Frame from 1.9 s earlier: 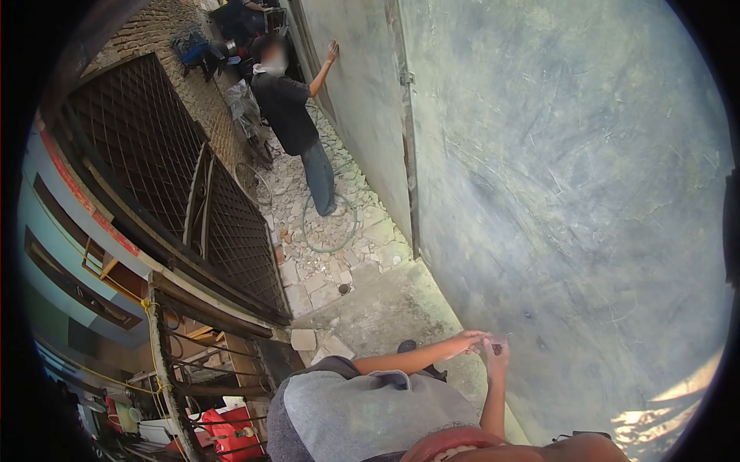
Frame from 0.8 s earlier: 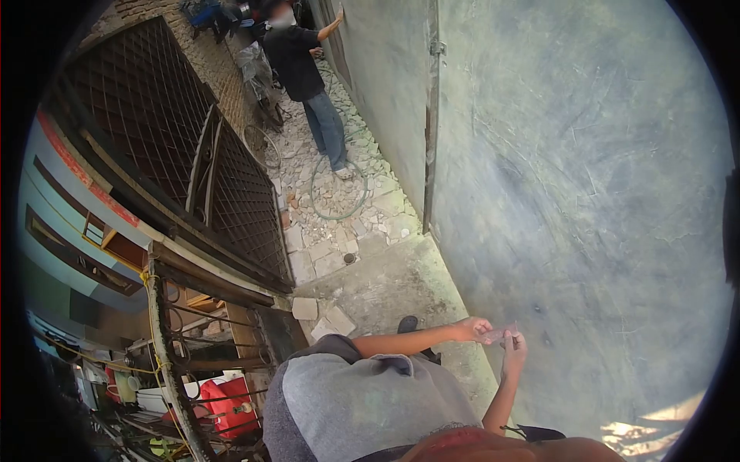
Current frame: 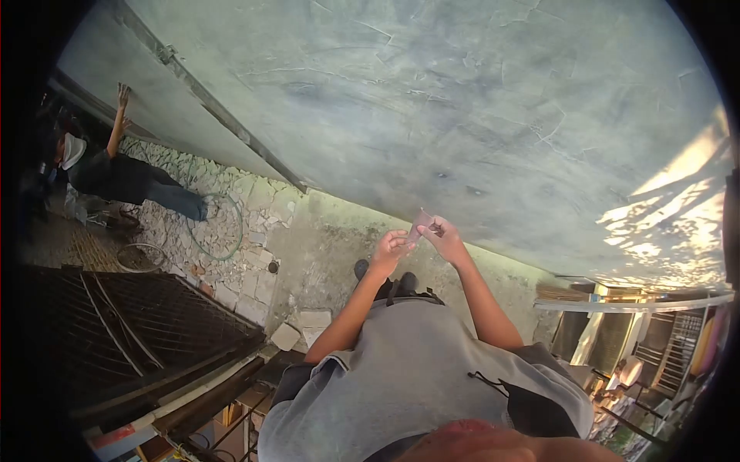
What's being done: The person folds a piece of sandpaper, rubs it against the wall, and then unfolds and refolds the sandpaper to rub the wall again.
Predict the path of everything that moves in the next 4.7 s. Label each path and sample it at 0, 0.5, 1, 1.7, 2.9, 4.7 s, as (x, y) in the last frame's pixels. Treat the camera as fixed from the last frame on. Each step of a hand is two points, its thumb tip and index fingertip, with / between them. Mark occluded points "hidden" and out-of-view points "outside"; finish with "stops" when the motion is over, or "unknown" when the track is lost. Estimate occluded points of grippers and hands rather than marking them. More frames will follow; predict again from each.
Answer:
folded piece of reddish sandpaper: (420, 224) (619, 161) (528, 113) (440, 165) (232, 50) hidden
left hand: (413, 245)/(408, 235) (399, 226)/(399, 225) (372, 216)/(383, 220) (377, 209)/(386, 210) (250, 54)/(228, 47) unknown
right hand: (423, 229)/(425, 228) (603, 160)/(617, 150) (504, 127)/(533, 109) (455, 173)/(445, 168) (492, 74)/(469, 108) (485, 76)/(467, 111)

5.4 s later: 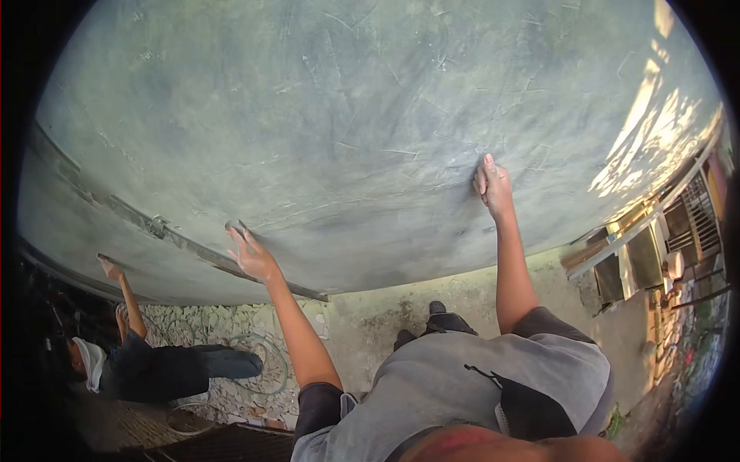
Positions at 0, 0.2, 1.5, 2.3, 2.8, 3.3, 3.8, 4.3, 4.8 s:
folded piece of reddish sandpaper: (237, 229) (253, 230) (571, 31) (574, 44) (576, 51) (577, 52) (573, 54) (569, 48) (569, 43)
left hand: (249, 232)/(232, 228) (263, 236)/(254, 233) (316, 287)/(320, 279) (301, 295)/(305, 288) (306, 292)/(310, 285) (306, 296)/(310, 289) (309, 295)/(313, 288) (313, 289)/(317, 283) (316, 284)/(320, 278)
right hand: (489, 156)/(486, 190) (465, 178)/(463, 202) (568, 49)/(580, 23) unknown

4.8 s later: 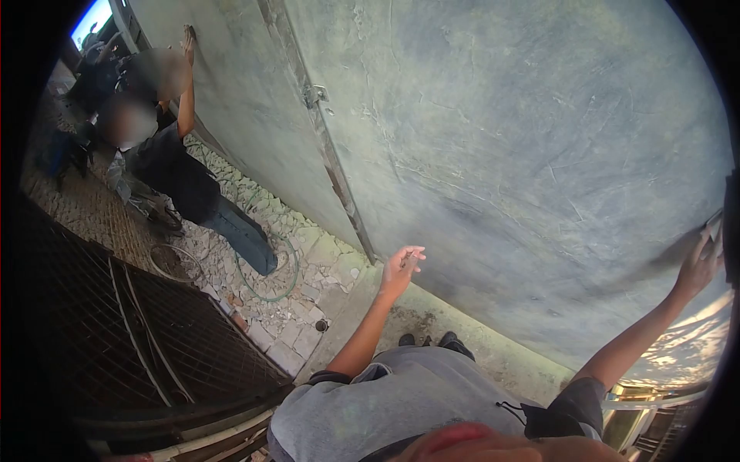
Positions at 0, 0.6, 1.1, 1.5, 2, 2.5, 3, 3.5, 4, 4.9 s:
folded piece of reddish sandpaper: (713, 230) (712, 234) (713, 233) (712, 237) (720, 229) (721, 231) (716, 226) (708, 233) (701, 238) (702, 239)
right hand: (710, 228)/(722, 216) (707, 228)/(721, 210) (708, 228)/(721, 208) (708, 230)/(721, 215) (710, 230)/(724, 216) (709, 231)/(724, 218) (711, 226)/(724, 212) (712, 224)/(726, 212) (705, 230)/(718, 225) (705, 230)/(720, 231)

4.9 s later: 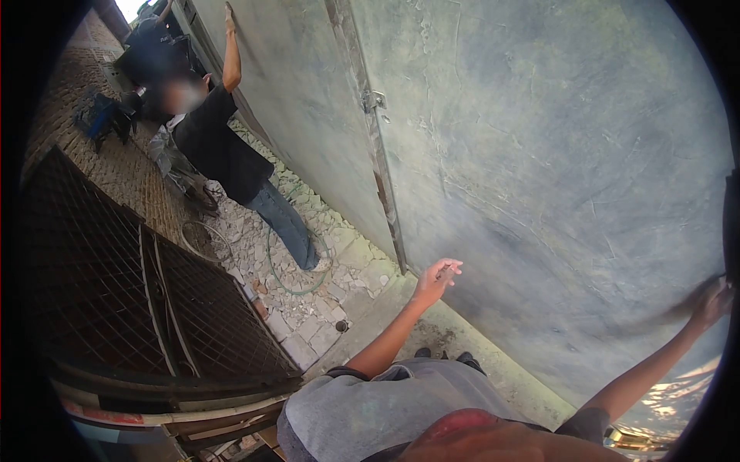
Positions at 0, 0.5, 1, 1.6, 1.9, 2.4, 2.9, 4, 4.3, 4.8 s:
left hand: (455, 266)/(460, 263) (456, 267)/(460, 265) (452, 268)/(456, 266) (448, 271)/(452, 268) (447, 272)/(451, 268) (450, 271)/(454, 268) (445, 271)/(449, 266) (461, 279)/(464, 274) (477, 287)/(480, 283) (523, 312)/(526, 307)

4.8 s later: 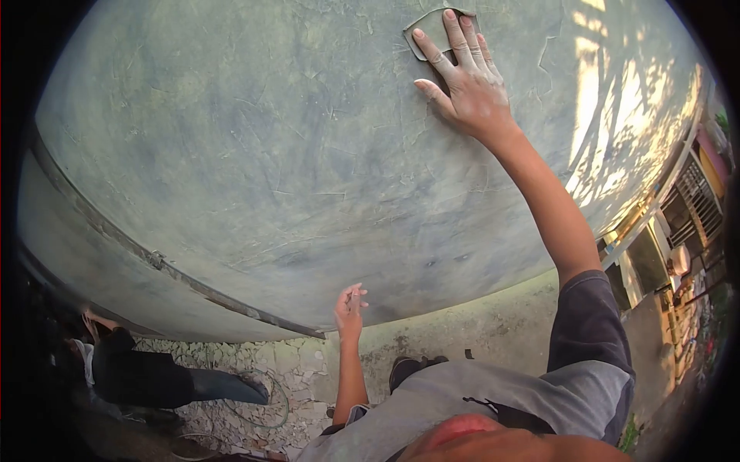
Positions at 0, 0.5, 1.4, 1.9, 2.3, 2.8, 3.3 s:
folded piece of reddish sandpaper: (439, 35) hidden hidden outside (183, 6) (120, 76) hidden
left hand: (355, 290)/(358, 285) (364, 292)/(367, 287) (366, 267)/(362, 259) (351, 280)/(342, 272) unknown
right hand: (419, 74)/(417, 25) outside outside outside unknown

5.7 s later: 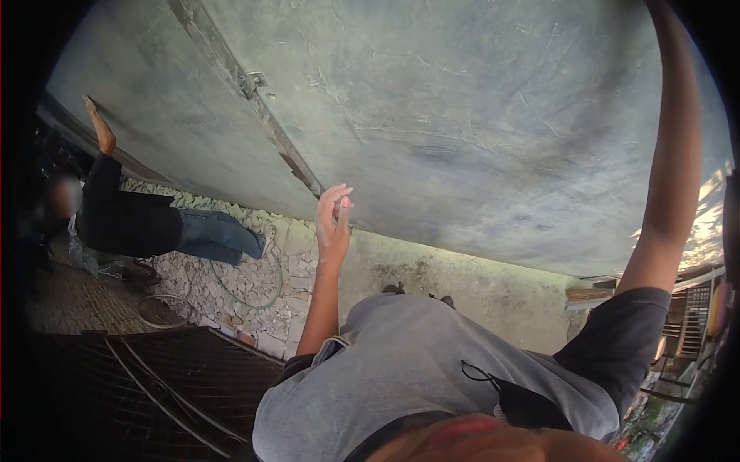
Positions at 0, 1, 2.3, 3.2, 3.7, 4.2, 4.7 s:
folded piece of reddish sandpaper: hidden (401, 210) (563, 237) (640, 237) (587, 234) (588, 234) (578, 235)

